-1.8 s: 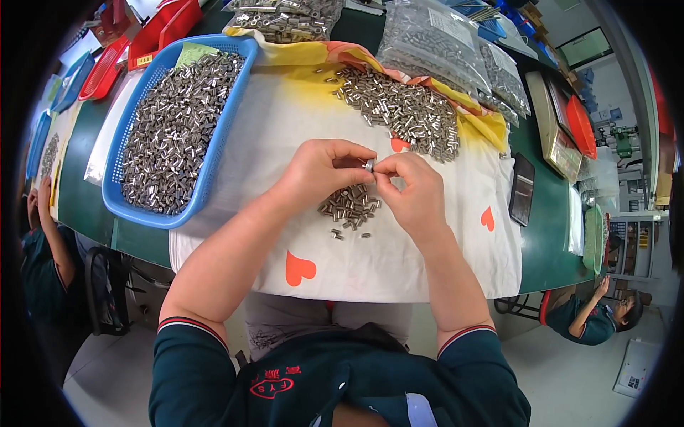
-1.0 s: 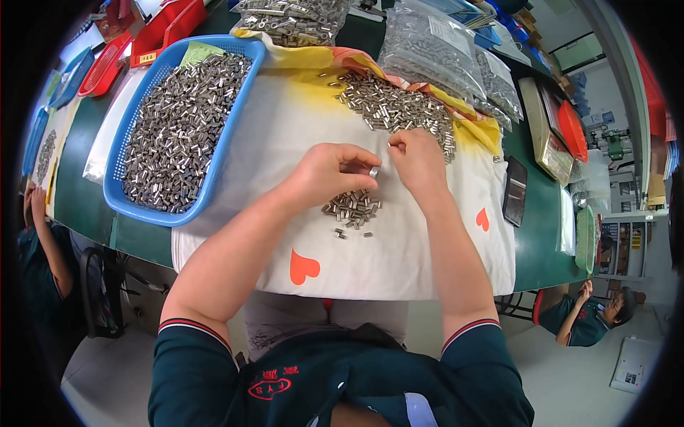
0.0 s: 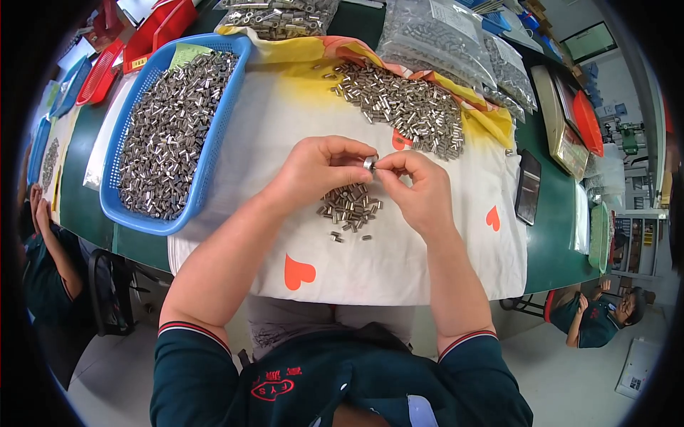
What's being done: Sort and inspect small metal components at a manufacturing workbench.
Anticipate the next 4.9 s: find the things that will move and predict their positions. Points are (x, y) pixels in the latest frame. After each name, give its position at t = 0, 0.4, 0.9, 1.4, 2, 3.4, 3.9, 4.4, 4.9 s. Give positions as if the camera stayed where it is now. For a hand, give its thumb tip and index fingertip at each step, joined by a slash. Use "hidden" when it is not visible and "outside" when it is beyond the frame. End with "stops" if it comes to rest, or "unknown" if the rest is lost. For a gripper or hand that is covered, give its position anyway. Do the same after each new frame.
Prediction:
silver ring gauge: (370, 163) (370, 167) (372, 171) (368, 162) (366, 163) (369, 165) (368, 170) (371, 178) (368, 167)
small metal sleeve: hidden hidden hidden (390, 155) (371, 167) (375, 170) (373, 174) hidden hidden
left hand: (365, 176)/(370, 154) (367, 175)/(371, 155) (370, 183)/(373, 164) (367, 173)/(372, 153) (364, 176)/(367, 156) (366, 176)/(370, 156) (368, 182)/(370, 163) (364, 191)/(371, 171) (366, 179)/(371, 162)
right hand: (382, 173)/(381, 166) (382, 173)/(383, 167) (404, 146)/(405, 139) (395, 162)/(395, 156) (380, 173)/(380, 168) (382, 176)/(382, 170) (382, 177)/(381, 170) (411, 160)/(412, 159) (402, 158)/(401, 154)

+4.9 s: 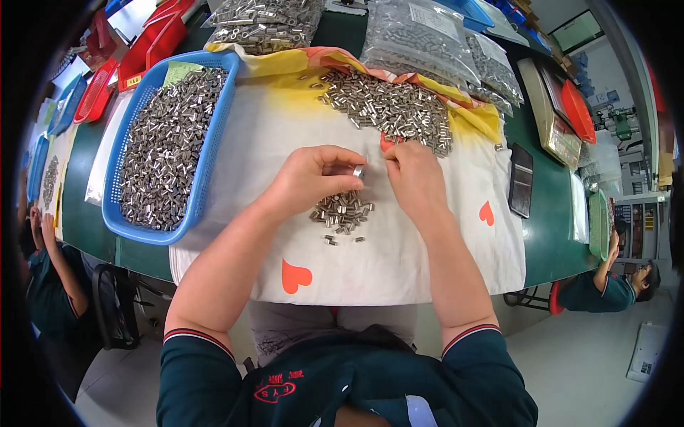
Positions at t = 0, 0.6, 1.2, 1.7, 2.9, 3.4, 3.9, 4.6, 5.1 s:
silver ring gauge: (359, 171) (356, 166) (363, 204) (368, 207) (352, 173) (361, 179) (356, 164) (359, 168) (362, 182)
small metal sleeve: hidden hidden hidden hidden (429, 182) (427, 187) (367, 162) (361, 172) hidden
left hand: (357, 183)/(361, 165) (355, 177)/(359, 158) (355, 216)/(362, 196) (363, 218)/(368, 199) (348, 182)/(354, 161) (360, 184)/(366, 167) (350, 174)/(358, 154) (355, 178)/(359, 163) (359, 191)/(363, 173)
right hand: (393, 160)/(391, 156) (372, 175)/(371, 168) (403, 152)/(404, 145) (391, 99)/(396, 88) (365, 204)/(357, 198) (432, 196)/(430, 187) (375, 173)/(368, 163) (372, 179)/(370, 171) (381, 159)/(383, 156)

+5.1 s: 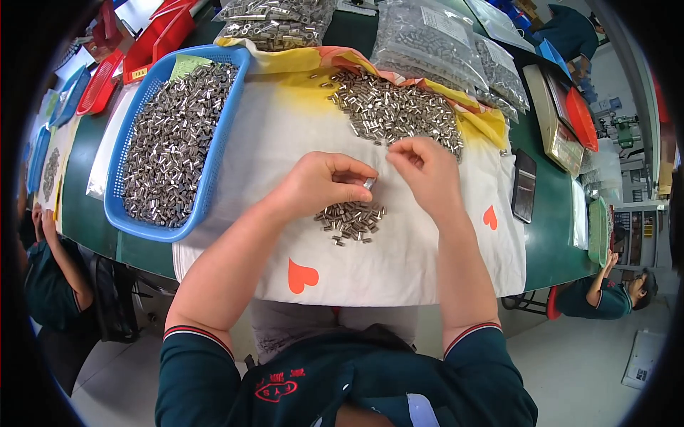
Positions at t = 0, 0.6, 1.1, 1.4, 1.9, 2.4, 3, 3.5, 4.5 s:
silver ring gauge: (369, 184) (364, 165) (364, 170) (368, 179) (366, 167) (364, 169) (365, 180) (365, 167) (366, 180)
small metal sleeve: hidden hidden hidden hidden hidden hidden (386, 140) (375, 168) hidden
left hand: (366, 192)/(370, 175) (359, 176)/(364, 155) (362, 183)/(366, 164) (365, 194)/(368, 175) (362, 181)/(368, 161) (362, 180)/(364, 162) (363, 193)/(365, 175) (361, 180)/(367, 160) (364, 192)/(367, 174)
right hand: (389, 161)/(390, 157) (383, 174)/(381, 167) (377, 183)/(379, 176) (402, 153)/(403, 149) (388, 165)/(387, 164) (377, 180)/(375, 173) (394, 144)/(393, 141) (384, 173)/(380, 169) (402, 153)/(404, 151)

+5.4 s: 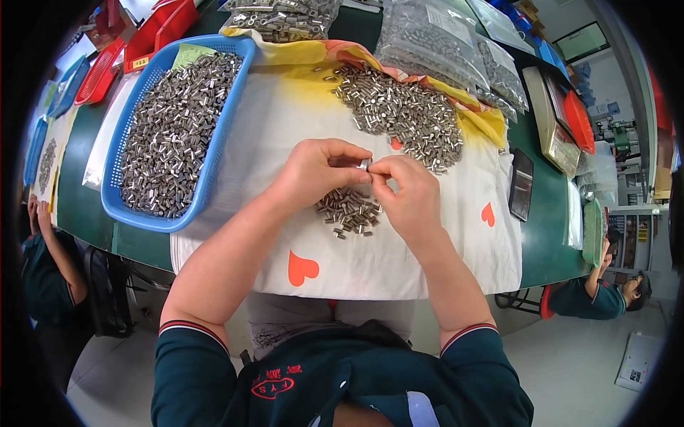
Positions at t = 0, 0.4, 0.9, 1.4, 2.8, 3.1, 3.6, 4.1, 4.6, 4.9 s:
silver ring gauge: (366, 164) (370, 176) (366, 166) (364, 163) (361, 165) (362, 165) (364, 166) (363, 173) (372, 192) (372, 190)
left hand: (365, 177)/(368, 159) (368, 189)/(369, 169) (363, 178)/(369, 160) (363, 176)/(366, 159) (361, 177)/(365, 161) (360, 174)/(364, 155) (362, 178)/(365, 159) (361, 182)/(364, 164) (370, 205)/(375, 183) (370, 208)/(375, 187)
right hand: (379, 176)/(378, 169) (398, 152)/(399, 149) (395, 162)/(397, 162) (378, 176)/(381, 170) (409, 158)/(407, 154) (380, 174)/(378, 166) (377, 177)/(379, 170) (375, 181)/(376, 173) (372, 135)/(371, 131) (394, 136)/(393, 132)

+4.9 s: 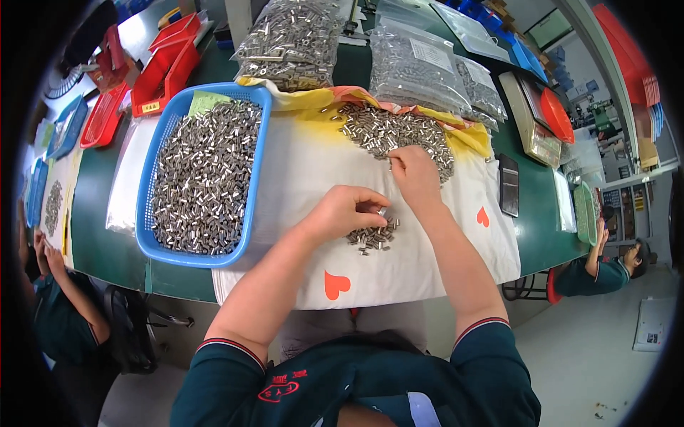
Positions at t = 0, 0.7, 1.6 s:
silver ring gauge: (383, 211) (364, 194) (366, 178)
left hand: (384, 227)/(385, 208) (364, 206)/(368, 185) (363, 182)/(366, 168)
right hand: (394, 162)/(392, 158) (385, 190)/(387, 187) (378, 184)/(376, 177)

